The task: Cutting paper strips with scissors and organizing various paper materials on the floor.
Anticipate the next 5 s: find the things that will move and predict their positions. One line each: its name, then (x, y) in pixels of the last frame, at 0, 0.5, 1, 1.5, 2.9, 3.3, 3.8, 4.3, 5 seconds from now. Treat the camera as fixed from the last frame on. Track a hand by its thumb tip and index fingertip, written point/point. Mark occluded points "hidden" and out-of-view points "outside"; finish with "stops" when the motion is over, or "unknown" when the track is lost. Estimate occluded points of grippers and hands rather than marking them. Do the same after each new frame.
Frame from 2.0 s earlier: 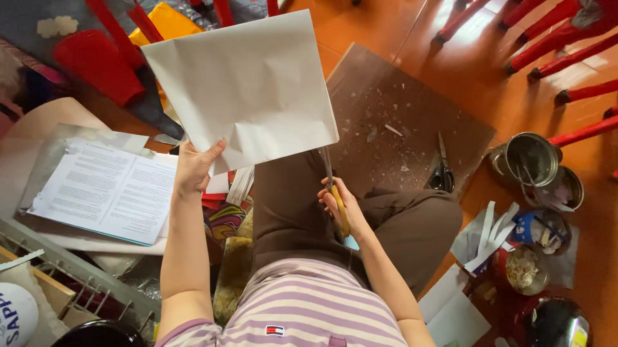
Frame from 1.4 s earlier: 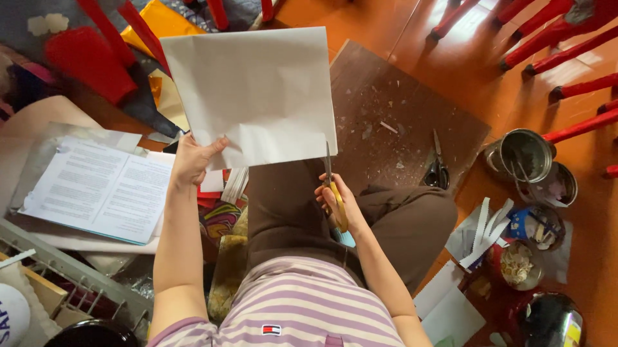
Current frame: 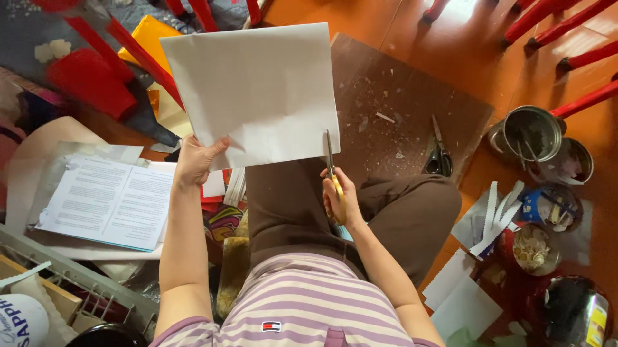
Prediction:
large white paper sheet: (255, 94) (279, 102) (305, 111) (318, 114) (312, 105) (308, 109) (295, 127) (109, 164) (88, 216)
gold-handled scissors: (334, 177) (343, 172) (360, 164) (362, 159) (368, 147) (386, 144) (392, 161) (396, 165) (397, 168)
left hand: (233, 138)/(223, 131) (256, 139)/(247, 126) (275, 139)/(268, 132) (295, 131)/(289, 126) (291, 133)/(285, 126) (285, 143)/(281, 138) (272, 156)/(271, 154) (129, 201)/(135, 200) (108, 256)/(130, 247)
right hand: (325, 179)/(321, 176) (336, 175)/(338, 167) (354, 157)/(350, 158) (358, 153)/(355, 159) (353, 150)/(364, 140) (364, 147)/(373, 138) (388, 149)/(388, 152) (392, 150)/(390, 156) (396, 153)/(393, 159)

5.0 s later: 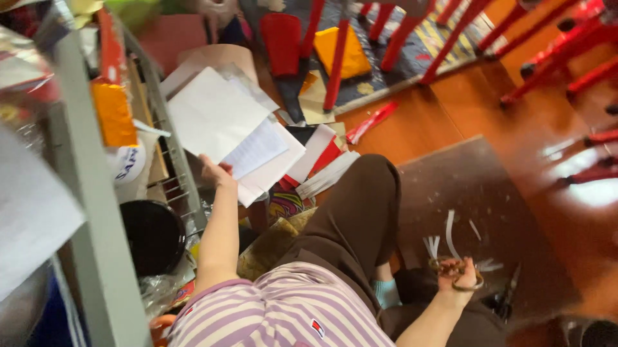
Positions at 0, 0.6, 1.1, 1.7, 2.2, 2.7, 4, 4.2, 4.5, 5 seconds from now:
gold-handled scissors: (462, 272) (504, 318) (514, 328) (474, 271) (414, 257) (407, 253) (497, 268) (468, 253) (397, 241) (386, 236)
narrow white paper strips: (444, 237) (444, 237) (426, 252) (463, 215) (396, 219) (382, 225) (408, 234) (417, 187) (396, 161) (397, 178)
left hand: (204, 152)/(219, 158) (416, 175)/(421, 169) (456, 287)/(460, 276) (465, 226)/(466, 221) (393, 230)/(398, 223) (409, 223)/(398, 231) (378, 229)/(379, 233) (398, 205)/(404, 209) (409, 152)/(417, 155) (408, 171)/(416, 176)
right hand: (470, 258)/(463, 261) (514, 317)/(517, 310) (524, 329)/(523, 320) (486, 292)/(459, 254) (418, 277)/(387, 241) (435, 274)/(387, 238) (461, 254)/(493, 247) (444, 247)/(461, 236) (385, 244)/(387, 229) (374, 236)/(381, 222)

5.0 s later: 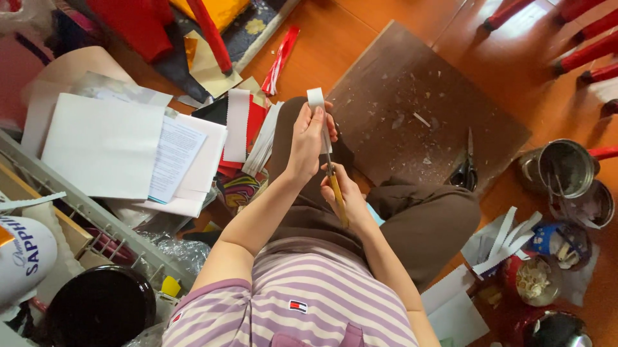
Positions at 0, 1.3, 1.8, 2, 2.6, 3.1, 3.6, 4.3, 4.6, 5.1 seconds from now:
narrow white paper strips: (319, 116) (316, 118) (323, 149) (323, 158) (332, 158) (335, 162) (333, 160) (315, 123) (311, 91) (314, 95)
left hand: (320, 107)/(330, 107) (309, 99)/(323, 105) (315, 103)/(329, 111) (309, 97)/(325, 106) (329, 116)/(328, 119) (338, 127)/(331, 130) (343, 134)/(338, 138) (306, 88)/(319, 101) (306, 90)/(322, 102) (306, 98)/(325, 109)

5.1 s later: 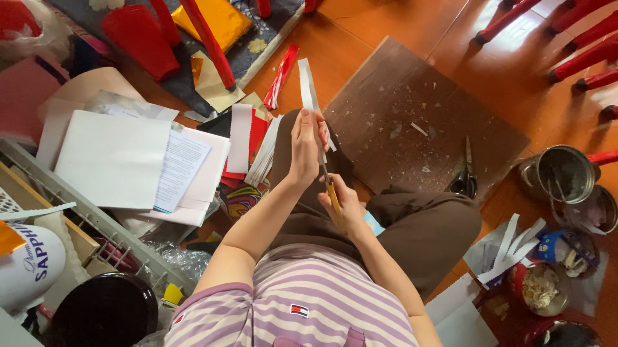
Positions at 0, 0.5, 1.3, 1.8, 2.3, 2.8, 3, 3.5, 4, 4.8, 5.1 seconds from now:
gold-handled scissors: (330, 189) (331, 190) (331, 190) (334, 190) (336, 187) (338, 186) (339, 187) (342, 185) (342, 186) (379, 178) (368, 171)
narrow white paper strips: (311, 106) (315, 116) (317, 130) (325, 142) (330, 144) (331, 150) (333, 151) (341, 160) (338, 155) (314, 180) (317, 186)
left hand: (303, 108)/(322, 119) (306, 112)/(321, 126) (308, 112)/(321, 124) (319, 118)/(330, 130) (329, 126)/(325, 125) (332, 126)/(328, 123) (330, 123)/(326, 122) (340, 137)/(337, 136) (335, 136)/(334, 136) (356, 189)/(356, 187) (340, 189)/(348, 183)
right hand: (317, 195)/(321, 182) (320, 192)/(324, 185) (319, 195)/(325, 185) (320, 193)/(328, 185) (324, 188)/(329, 175) (324, 189)/(331, 179) (324, 188)/(330, 178) (328, 184)/(334, 174) (328, 182)/(334, 176) (361, 187)/(367, 171) (349, 183)/(358, 166)

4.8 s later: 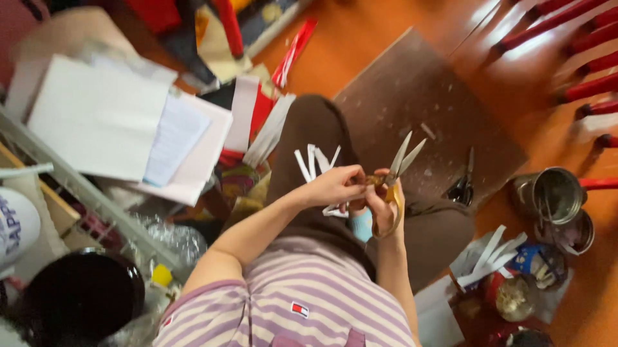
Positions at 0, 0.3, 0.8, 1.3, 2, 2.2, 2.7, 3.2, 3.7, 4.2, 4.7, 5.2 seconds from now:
gold-handled scissors: (388, 183) (379, 175) (399, 154) (396, 181) (389, 184) (394, 188) (392, 191) (403, 185) (397, 178) (394, 176) (389, 174) (389, 175)
narrow white paper strips: (323, 178) (325, 184) (338, 147) (287, 115) (266, 125) stops
left hand: (365, 192)/(364, 190) (348, 190)/(357, 184) (310, 169)/(320, 155) (288, 137)/(281, 127) (350, 142)/(352, 141) (358, 151)/(352, 153) (368, 194)/(361, 193) (399, 195)/(393, 184) (396, 194)/(391, 186) (392, 192)/(389, 189) (390, 192)/(384, 194) (304, 18)/(303, 11)
right hand: (369, 190)/(377, 173) (358, 184)/(368, 167) (378, 158)/(390, 142) (384, 175)/(389, 168) (384, 175)/(379, 180) (389, 177)/(385, 181) (393, 178)/(387, 177) (396, 173)/(396, 175) (390, 172)/(405, 171) (389, 172)/(403, 169) (388, 174)/(401, 170) (385, 175)/(399, 170)

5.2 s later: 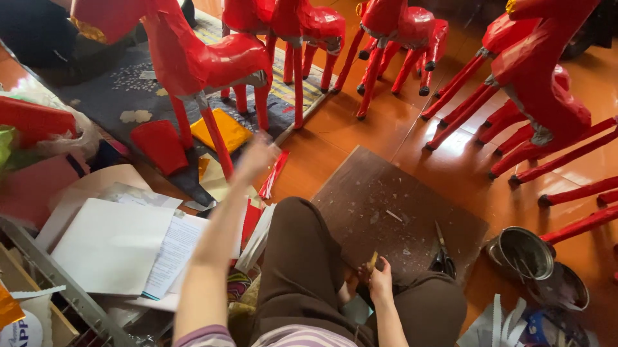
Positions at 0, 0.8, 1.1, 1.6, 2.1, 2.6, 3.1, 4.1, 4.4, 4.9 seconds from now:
gold-handled scissors: (372, 262) (367, 262) (366, 264) (364, 262) (364, 261) (363, 261) (361, 261) stops
left hand: (277, 154)/(276, 150) (44, 34)/outside (36, 49)/outside (44, 43)/outside (58, 45)/outside (59, 47)/(0, 27) (62, 57)/(10, 36) (208, 153)/(204, 148) (295, 218)/(297, 208) (317, 228)/(316, 227)
right hand: (368, 263)/(380, 256) (367, 263)/(375, 256) (367, 264)/(374, 257) (364, 264)/(371, 255) (364, 263)/(369, 254) stops

